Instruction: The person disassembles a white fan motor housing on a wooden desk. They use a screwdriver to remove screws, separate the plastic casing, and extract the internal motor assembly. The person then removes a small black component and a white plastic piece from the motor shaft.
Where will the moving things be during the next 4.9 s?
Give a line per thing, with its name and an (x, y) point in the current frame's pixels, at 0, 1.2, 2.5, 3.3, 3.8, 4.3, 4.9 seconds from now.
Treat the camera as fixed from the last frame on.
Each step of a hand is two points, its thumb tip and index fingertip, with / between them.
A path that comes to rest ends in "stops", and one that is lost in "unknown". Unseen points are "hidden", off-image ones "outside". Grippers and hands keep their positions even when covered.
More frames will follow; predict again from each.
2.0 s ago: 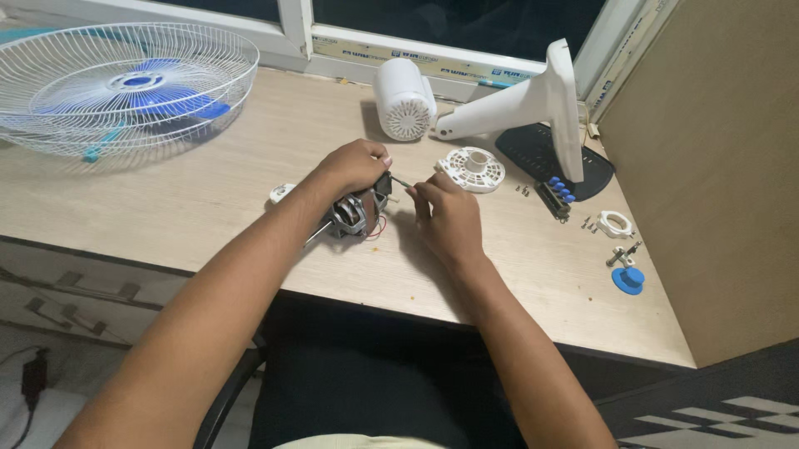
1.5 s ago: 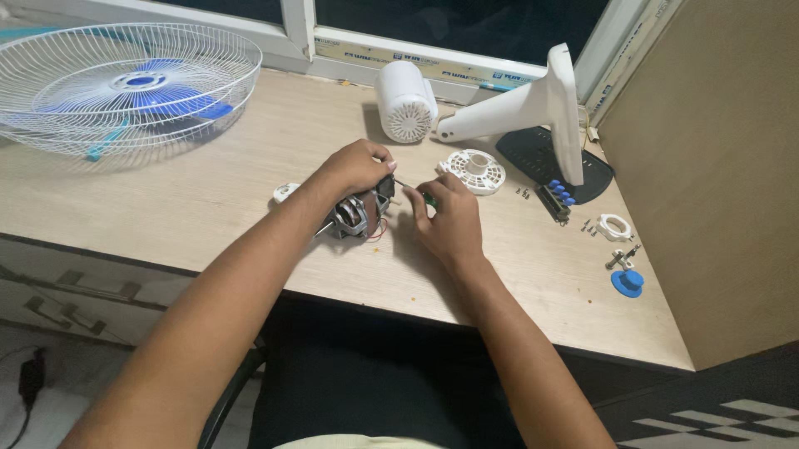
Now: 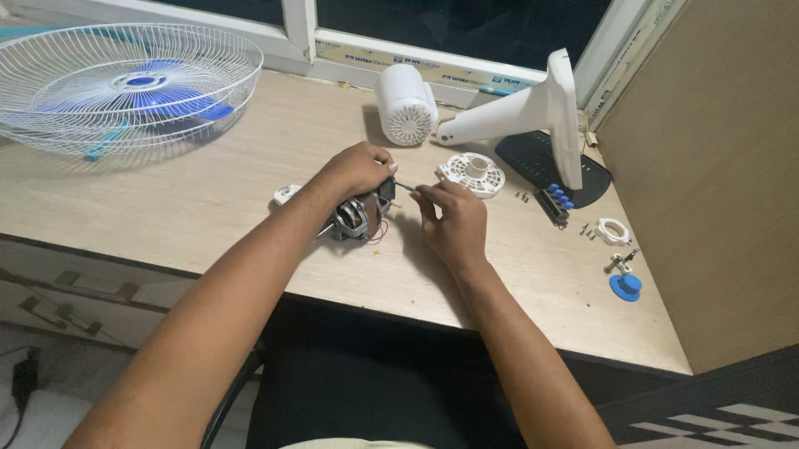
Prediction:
right hand: (415, 194)/(417, 188) (424, 202)/(420, 187) (396, 187)/(402, 186) (401, 191)/(403, 183) (403, 194)/(403, 182) (402, 188)/(404, 183) (403, 197)/(401, 181)

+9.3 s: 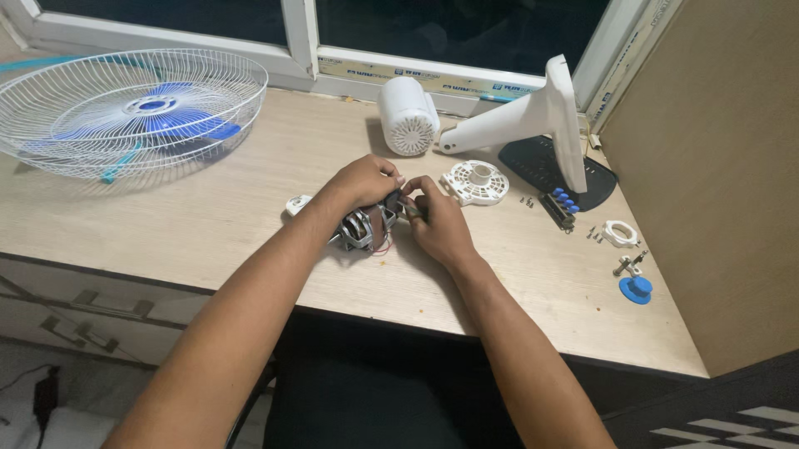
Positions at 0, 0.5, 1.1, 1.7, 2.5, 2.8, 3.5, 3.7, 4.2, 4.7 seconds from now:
green and black screwdriver: (418, 208) (420, 210) (500, 217) (578, 235) (419, 243) stops
left hand: (403, 181)/(398, 186) (403, 182)/(396, 186) (404, 181)/(396, 184) (405, 184)/(399, 184) (421, 192)/(386, 195) (412, 206)/(388, 199) (420, 193)/(390, 198) (418, 174)/(398, 192) (414, 195)/(395, 198) (409, 194)/(394, 193)
right hand: (408, 205)/(409, 190) (410, 201)/(412, 195) (481, 222)/(483, 209) (563, 245)/(576, 238) (421, 246)/(420, 247) (418, 237)/(417, 239) stops

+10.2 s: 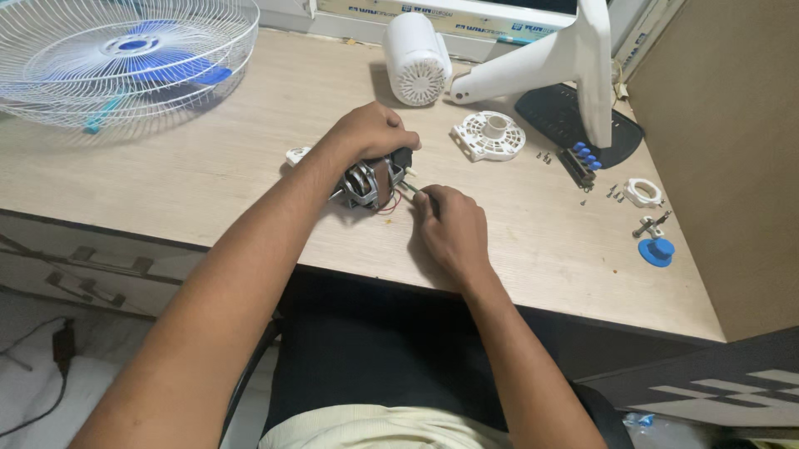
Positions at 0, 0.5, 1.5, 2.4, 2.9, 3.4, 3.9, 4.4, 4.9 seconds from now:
left hand: (415, 148)/(400, 143) (414, 147)/(399, 143) (415, 148)/(400, 145) (414, 150)/(400, 146) (416, 149)/(401, 145) (415, 151)/(401, 148) (415, 153)/(401, 148) (417, 164)/(410, 160) (417, 161)/(408, 158)
right hand: (419, 195)/(421, 197) (419, 196)/(418, 198) (418, 193)/(418, 190) (418, 200)/(416, 188) (416, 198)/(422, 198) (416, 201)/(417, 191) (418, 200)/(420, 193) (412, 220)/(407, 196) (416, 217)/(413, 193)

